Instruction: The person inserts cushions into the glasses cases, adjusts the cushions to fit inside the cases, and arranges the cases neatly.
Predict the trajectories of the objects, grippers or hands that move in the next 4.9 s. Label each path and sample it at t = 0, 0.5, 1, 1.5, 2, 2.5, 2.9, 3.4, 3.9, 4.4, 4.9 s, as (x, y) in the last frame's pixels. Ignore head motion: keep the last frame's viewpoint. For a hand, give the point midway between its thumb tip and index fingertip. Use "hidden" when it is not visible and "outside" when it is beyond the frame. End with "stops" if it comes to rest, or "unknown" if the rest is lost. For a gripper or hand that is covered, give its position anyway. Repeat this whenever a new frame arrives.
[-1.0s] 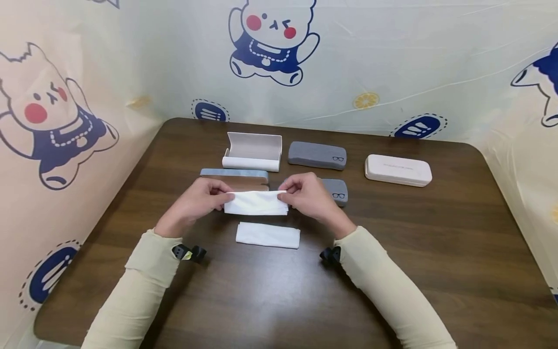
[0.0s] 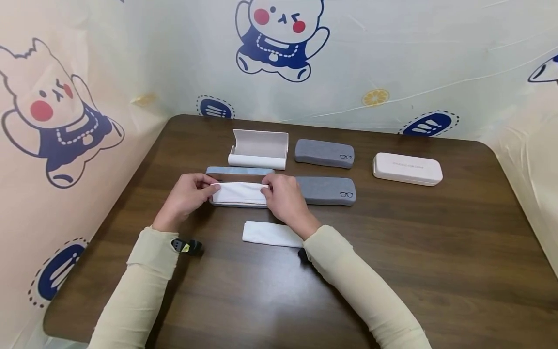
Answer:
left hand: (210, 187) (210, 188) (202, 186) (198, 170) (202, 172) (205, 186) (202, 187) (222, 198) (237, 229) (239, 230) (242, 220)
right hand: (254, 186) (254, 187) (263, 185) (261, 174) (260, 175) (261, 188) (262, 191) (271, 202) (288, 231) (292, 234) (294, 225)

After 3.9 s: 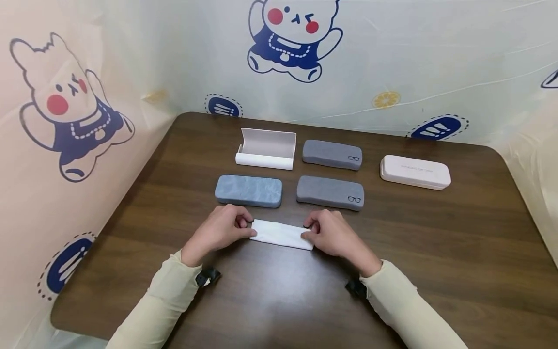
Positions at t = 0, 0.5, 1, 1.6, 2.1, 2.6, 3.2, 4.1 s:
folded white cloth: (282, 234) (282, 235) (285, 226) (284, 213) (279, 184) (268, 150) stops
left hand: (244, 228) (247, 229) (250, 219) (249, 202) (245, 173) (239, 143) (235, 141) (229, 133)
right hand: (296, 231) (300, 234) (303, 226) (301, 213) (296, 186) (283, 149) (275, 145) (284, 143)

